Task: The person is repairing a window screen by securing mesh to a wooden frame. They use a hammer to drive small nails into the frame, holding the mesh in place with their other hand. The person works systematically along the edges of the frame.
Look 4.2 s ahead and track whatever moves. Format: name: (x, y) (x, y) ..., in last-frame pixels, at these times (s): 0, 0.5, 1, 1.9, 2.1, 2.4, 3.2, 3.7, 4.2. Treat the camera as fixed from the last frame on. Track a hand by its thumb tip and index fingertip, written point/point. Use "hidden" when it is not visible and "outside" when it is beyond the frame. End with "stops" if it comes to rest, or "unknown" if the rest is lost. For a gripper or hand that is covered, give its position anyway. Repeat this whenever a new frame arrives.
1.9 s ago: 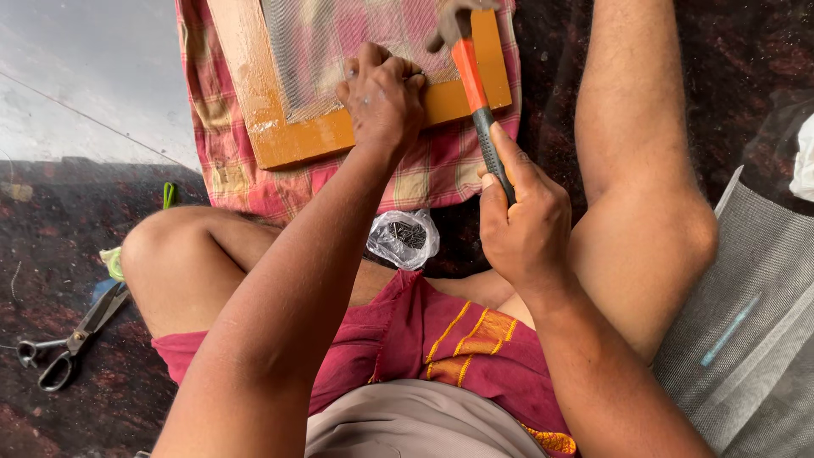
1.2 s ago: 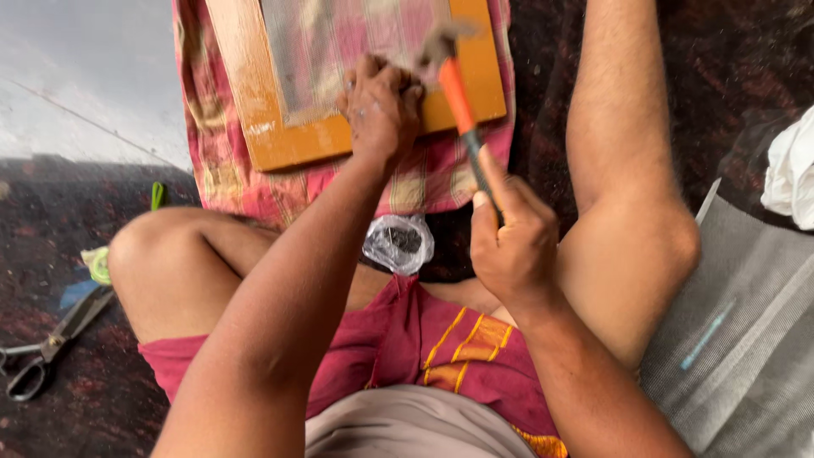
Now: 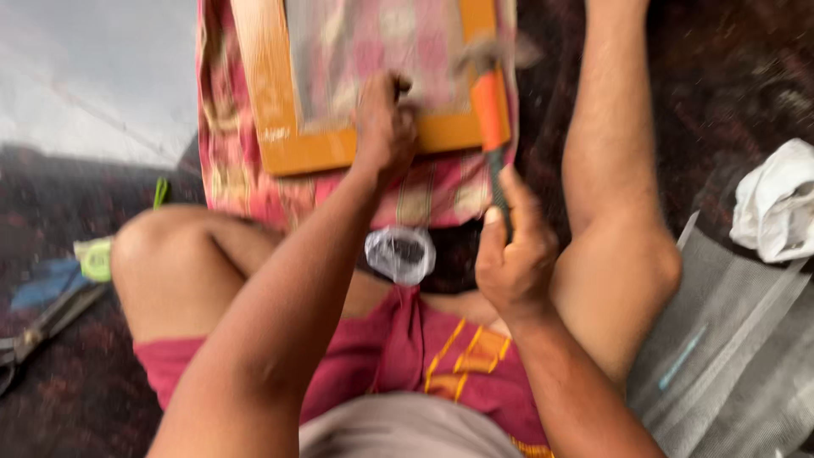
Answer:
claw hammer with orange and black handle: (491, 127) (489, 150) (471, 174) outside (721, 443) hidden hidden hidden hidden
orange wooden frame with mesh screen: (369, 48) (369, 48) (369, 48) (369, 48) (369, 48) (369, 48) (369, 48) outside outside
pink and cream checked cloth: (359, 74) (359, 74) (359, 74) (340, 14) (333, 4) (336, 6) outside outside outside
left hand: (397, 112)/(403, 87) (388, 113)/(396, 86) (379, 96)/(380, 67) (173, 220)/(149, 206) (187, 208)/(158, 196) (184, 216)/(152, 197) (205, 150)/(166, 150) (255, 133)/(204, 124) (105, 32)/(10, 25)
right hand: (495, 214)/(505, 176) (482, 228)/(494, 191) (478, 246)/(489, 210) outside outside outside outside outside outside

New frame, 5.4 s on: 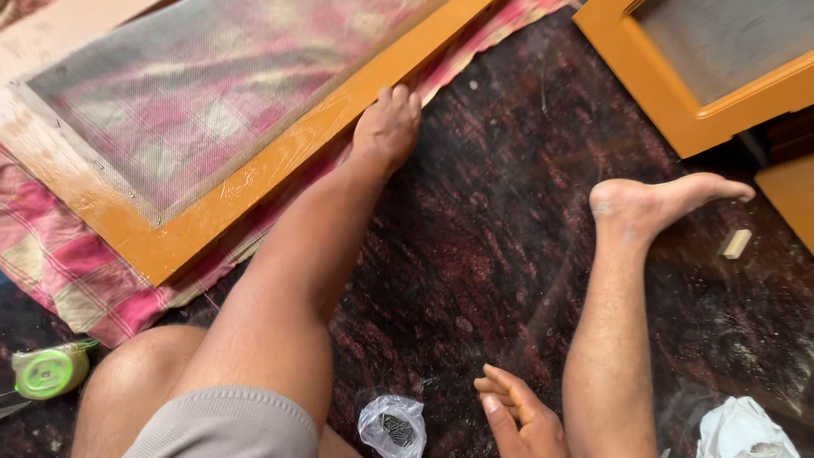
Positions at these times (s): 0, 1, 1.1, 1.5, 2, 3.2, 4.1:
orange wooden frame with mesh screen: (235, 70) (277, 220) (299, 209) (293, 204) (275, 207) (244, 224) (244, 224)
pink and cream checked cloth: (223, 95) (279, 214) (319, 205) (312, 203) (276, 209) (241, 226) (241, 226)
left hand: (416, 106)/(415, 97) (110, 389)/(118, 366) outside outside outside outside/(318, 410) outside
right hand: (663, 146)/(746, 187) (478, 383)/(498, 358) (458, 383)/(475, 356) (467, 369)/(494, 342) (517, 288)/(543, 273) outside outside

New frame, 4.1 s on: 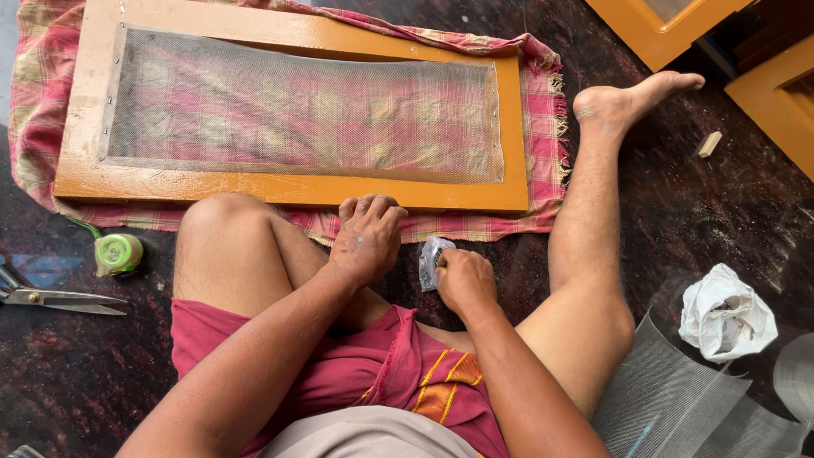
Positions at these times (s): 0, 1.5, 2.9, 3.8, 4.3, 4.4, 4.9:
small metal nail: hidden (443, 230) hidden hidden hidden hidden (448, 136)
left hand: (395, 233)/(403, 213) (442, 229)/(438, 232) (350, 28)/(342, 28) (363, 36)/(356, 27) (372, 54)/(366, 45) (384, 56)/(377, 52) (446, 138)/(441, 135)
right hand: (439, 270)/(443, 263) (446, 230)/(452, 226) (429, 164)/(441, 142) (427, 161)/(438, 135) (428, 163)/(432, 136) (441, 160)/(441, 134) (467, 169)/(452, 138)

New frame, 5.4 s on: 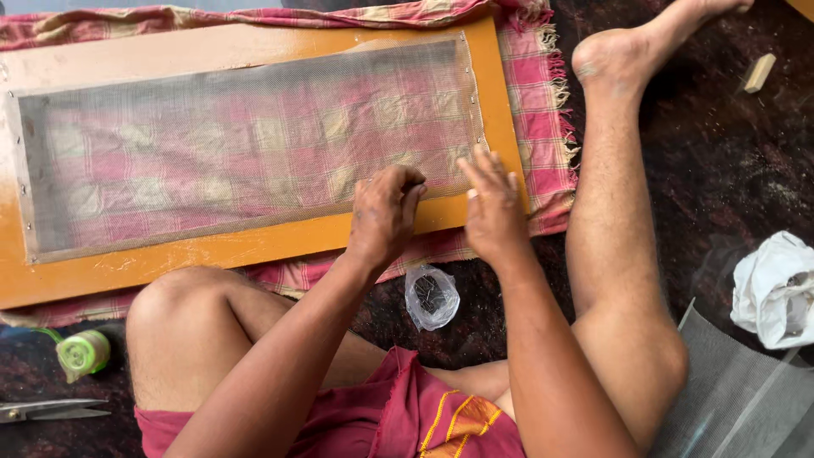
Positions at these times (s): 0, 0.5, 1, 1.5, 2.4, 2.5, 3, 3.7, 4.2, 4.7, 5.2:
claw hammer with orange and black handle: hidden hidden hidden hidden (724, 313) (714, 304) (568, 283) (480, 247) (464, 248) (469, 247) (504, 244)
left hand: (420, 186)/(417, 182) (409, 212)/(407, 207) (420, 221)/(417, 216) (435, 198)/(434, 196) (437, 198)/(429, 194) (437, 197)/(429, 193) (438, 199)/(432, 195) (434, 197)/(428, 194) (432, 195)/(425, 191) (432, 199)/(424, 193) (404, 204)/(412, 173)
right hand: (473, 190)/(461, 158) (670, 300)/(672, 284) (615, 360)/(610, 347) (611, 372)/(606, 361) (712, 389)/(716, 320) (687, 386)/(706, 315) (553, 369)/(560, 303) (482, 317)/(486, 281) (468, 309)/(485, 262) (474, 308)/(487, 262) (493, 318)/(516, 273)

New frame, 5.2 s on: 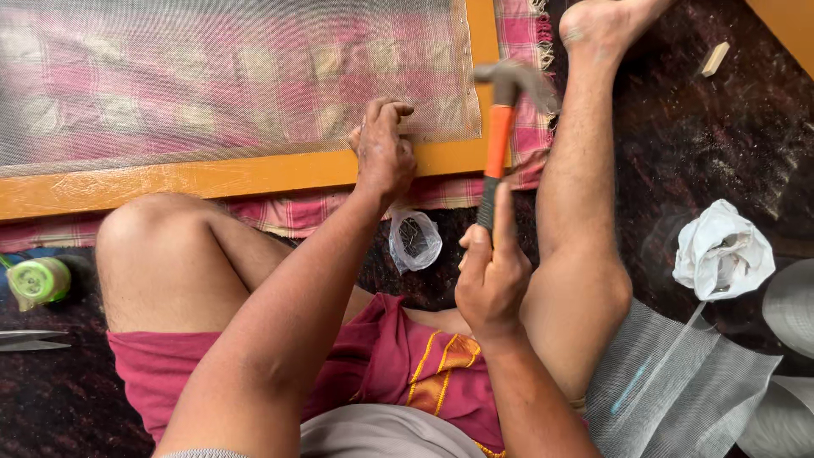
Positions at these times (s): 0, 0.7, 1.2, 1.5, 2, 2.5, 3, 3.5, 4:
claw hammer with orange and black handle: (495, 163) (466, 180) (455, 206) (473, 194) (477, 195) (470, 191) (469, 184) (461, 182) (449, 188)
left hand: (396, 139)/(407, 106) (380, 131)/(379, 113) (404, 253)/(408, 244) (406, 249)/(403, 248) (377, 206)/(384, 199) (368, 148)/(368, 145) stops
right hand: (480, 233)/(504, 191) (461, 235)/(477, 192) (458, 255)/(460, 220) (474, 250)/(483, 211) (477, 246)/(488, 209) (470, 242)/(480, 204) (470, 235)/(480, 197) (465, 235)/(473, 197) (447, 243)/(462, 205)

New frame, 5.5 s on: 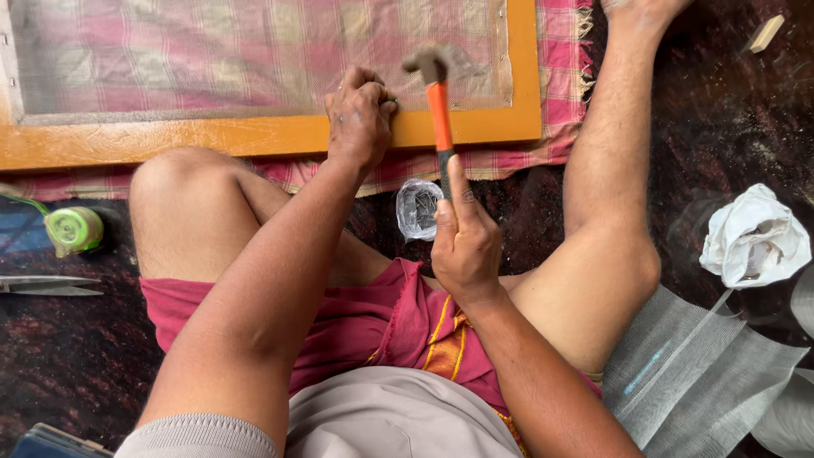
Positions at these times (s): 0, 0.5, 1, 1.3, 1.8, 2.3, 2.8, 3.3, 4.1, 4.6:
claw hammer with orange and black handle: (443, 137) (442, 139) (444, 148) (430, 148) (459, 135) (430, 155) (511, 155) (504, 156) (499, 156) (489, 156)
left hand: (391, 103)/(390, 100) (364, 98)/(373, 75) (362, 89)/(365, 73) (353, 89)/(361, 67) (354, 84)/(363, 63) (358, 65)/(358, 45) (433, 209)/(430, 205) (426, 212)/(421, 202) (389, 176)/(394, 169) (318, 136)/(323, 126)
right hand: (444, 202)/(456, 155) (445, 202)/(461, 161) (446, 203)/(458, 156) (439, 214)/(451, 166) (458, 198)/(473, 152) (451, 219)/(446, 169) (500, 208)/(519, 170) (495, 207)/(513, 167) (492, 209)/(507, 170) (482, 209)/(497, 171)

